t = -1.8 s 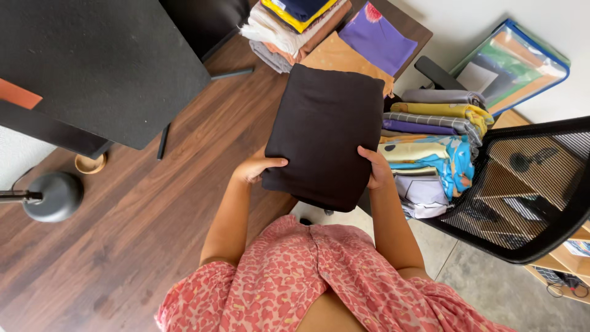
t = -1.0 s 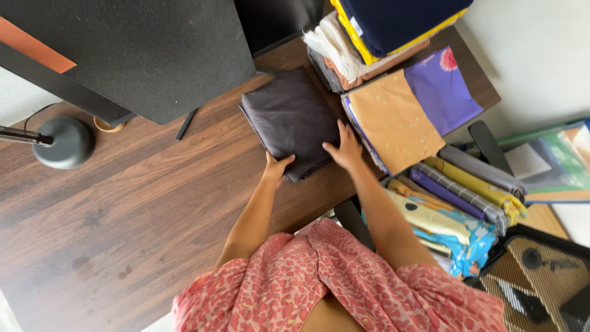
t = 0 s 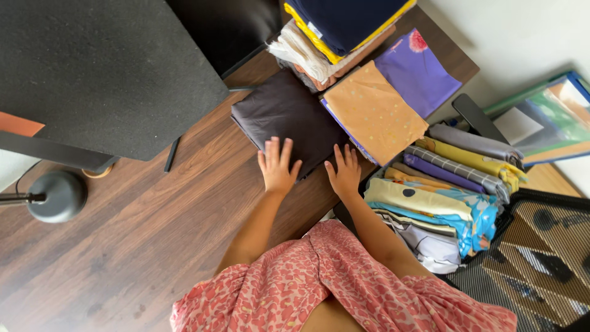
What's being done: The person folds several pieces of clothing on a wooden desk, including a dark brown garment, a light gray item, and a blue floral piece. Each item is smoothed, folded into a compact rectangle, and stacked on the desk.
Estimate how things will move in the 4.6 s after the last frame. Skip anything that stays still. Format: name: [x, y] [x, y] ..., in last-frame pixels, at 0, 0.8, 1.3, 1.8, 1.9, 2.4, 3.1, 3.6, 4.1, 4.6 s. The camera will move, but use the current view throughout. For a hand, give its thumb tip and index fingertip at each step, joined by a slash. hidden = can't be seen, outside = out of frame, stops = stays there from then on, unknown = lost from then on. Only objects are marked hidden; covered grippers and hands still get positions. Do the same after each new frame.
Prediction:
dark brown folded cloth: [288, 120] [282, 108] [282, 108] [282, 108] [282, 108] [313, 141] [348, 150] [292, 173] stops
stack of orange and purple floral cloths: [387, 103] [374, 96] [393, 78] [399, 81] stops
lavender hexagon-patterned cloth: [431, 247] [431, 247] [431, 247] [431, 247] [431, 247] [431, 247] [431, 247] [421, 264] [420, 263] [327, 185]
left hand: [298, 161]/[284, 141] [352, 122]/[339, 120] [382, 96]/[365, 93] [316, 109]/[303, 97] [285, 119]/[261, 111] [304, 162]/[275, 152] [324, 174]/[306, 156] [405, 220]/[409, 201] [448, 248]/[450, 240] [295, 238]/[292, 225]
right hand: [328, 162]/[337, 147] [430, 90]/[441, 98] [446, 65]/[452, 68] [409, 106]/[421, 101] [367, 123]/[379, 116] [361, 158]/[371, 152] [336, 186]/[352, 169] [419, 259]/[433, 265] [468, 259]/[460, 256] [382, 199]/[360, 200]

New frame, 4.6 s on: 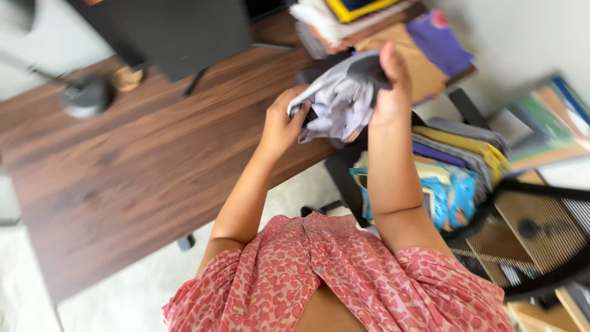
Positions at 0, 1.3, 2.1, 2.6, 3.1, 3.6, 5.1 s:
lavender hexagon-patterned cloth: [339, 101] [192, 143] [176, 156] [146, 153] [159, 139] [189, 105] [217, 153]
left hand: [310, 106]/[309, 92] [166, 171]/[155, 175] [85, 124]/[78, 123] outside/[0, 111] outside [12, 69]/[30, 74] [126, 139]/[130, 141]
right hand: [392, 52]/[373, 62] [245, 129]/[249, 129] [167, 131]/[156, 126] [166, 181]/[151, 154] [194, 127]/[192, 113] [206, 11]/[214, 10] [221, 97]/[227, 95]

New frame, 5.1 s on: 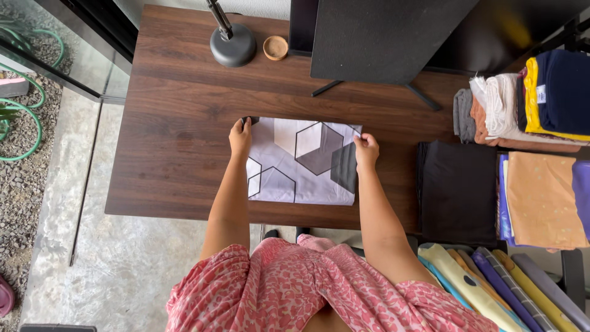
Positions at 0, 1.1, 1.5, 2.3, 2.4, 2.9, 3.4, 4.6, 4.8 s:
lavender hexagon-patterned cloth: [302, 160] [297, 162] [302, 182] [294, 176] [297, 176] [324, 173] [333, 177] [554, 198] [567, 192]
left hand: [248, 118]/[247, 119] [258, 198]/[264, 183] [242, 161]/[243, 157] [255, 184]/[242, 181] [262, 181]/[253, 172] [329, 198]/[322, 176] [315, 194]/[307, 192] [545, 164]/[546, 165] [559, 158]/[555, 157]
right hand: [354, 131]/[360, 131] [337, 204]/[329, 194] [370, 174]/[363, 173] [292, 205]/[294, 185] [292, 204]/[294, 184] [341, 180]/[344, 168] [349, 191]/[374, 184] [571, 250]/outside [581, 234]/outside

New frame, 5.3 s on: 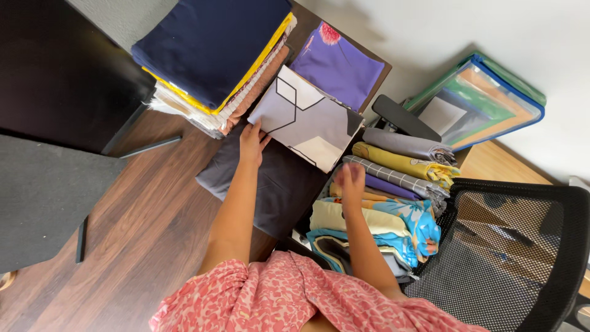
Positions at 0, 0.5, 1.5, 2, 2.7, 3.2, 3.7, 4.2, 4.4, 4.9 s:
lavender hexagon-patterned cloth: [306, 118] [289, 116] stops
plain gray cloth with drawstring: [339, 256] [367, 279] [334, 318] outside outside outside outside outside outside outside
left hand: [258, 122]/[260, 121] [270, 176]/[265, 169] outside/[197, 323] outside outside outside outside outside outside outside
right hand: [342, 170]/[344, 171] [329, 275]/[334, 271] [314, 307]/[319, 301] outside outside outside outside [78, 245]/[61, 243] [76, 205]/[60, 203] [163, 263]/[141, 265]

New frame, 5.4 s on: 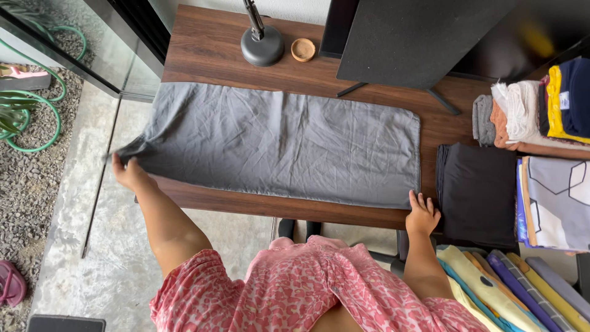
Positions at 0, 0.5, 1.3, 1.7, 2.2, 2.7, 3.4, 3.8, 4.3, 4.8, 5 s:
plain gray cloth with drawstring: [281, 143] [316, 135] [350, 150] [349, 154] [347, 161] [344, 142] [324, 107] [311, 152] [336, 148] [346, 156] [347, 158]
left hand: [134, 152]/[112, 142] [346, 185]/[370, 173] [299, 197]/[304, 180] [271, 187]/[273, 172] [272, 176]/[268, 170] [232, 104]/[236, 97] [214, 102]/[213, 104] [247, 166]/[243, 169] [363, 193]/[361, 186] [377, 203]/[377, 191] [331, 163]/[322, 152]
right hand: [417, 209]/[411, 187] [403, 145]/[374, 139] [396, 192]/[418, 176] [408, 201]/[424, 191] [391, 219]/[403, 222] [464, 160]/[471, 149] [432, 151]/[437, 145] [365, 202]/[370, 197] [385, 135]/[362, 134] [371, 141]/[379, 129] [374, 151]/[387, 134]

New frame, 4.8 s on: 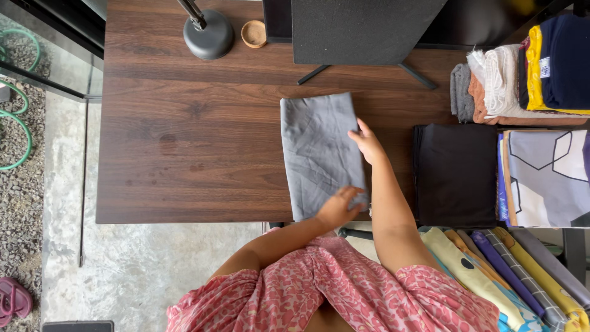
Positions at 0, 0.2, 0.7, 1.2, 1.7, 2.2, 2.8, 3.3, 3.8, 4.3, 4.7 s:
plain gray cloth with drawstring: [323, 155] [324, 156] [322, 162] [310, 97] [297, 151] [296, 151] [324, 169] [509, 198] [575, 178] outside [576, 181]
left hand: [359, 203]/[358, 191] [307, 165]/[296, 155] [295, 155]/[291, 152] [263, 121]/[252, 112] [262, 165]/[258, 169] [260, 162]/[256, 165] [302, 151]/[296, 151] [500, 151]/[499, 152] [577, 134]/[588, 122] outside [577, 174]/outside
right hand: [348, 134]/[356, 118] [352, 145]/[364, 124] [339, 153]/[352, 152] [345, 128]/[348, 124] [329, 164]/[336, 163] [328, 161]/[336, 161] [350, 179]/[358, 167] [528, 241]/[548, 234] [577, 216]/[588, 220] outside [584, 193]/outside

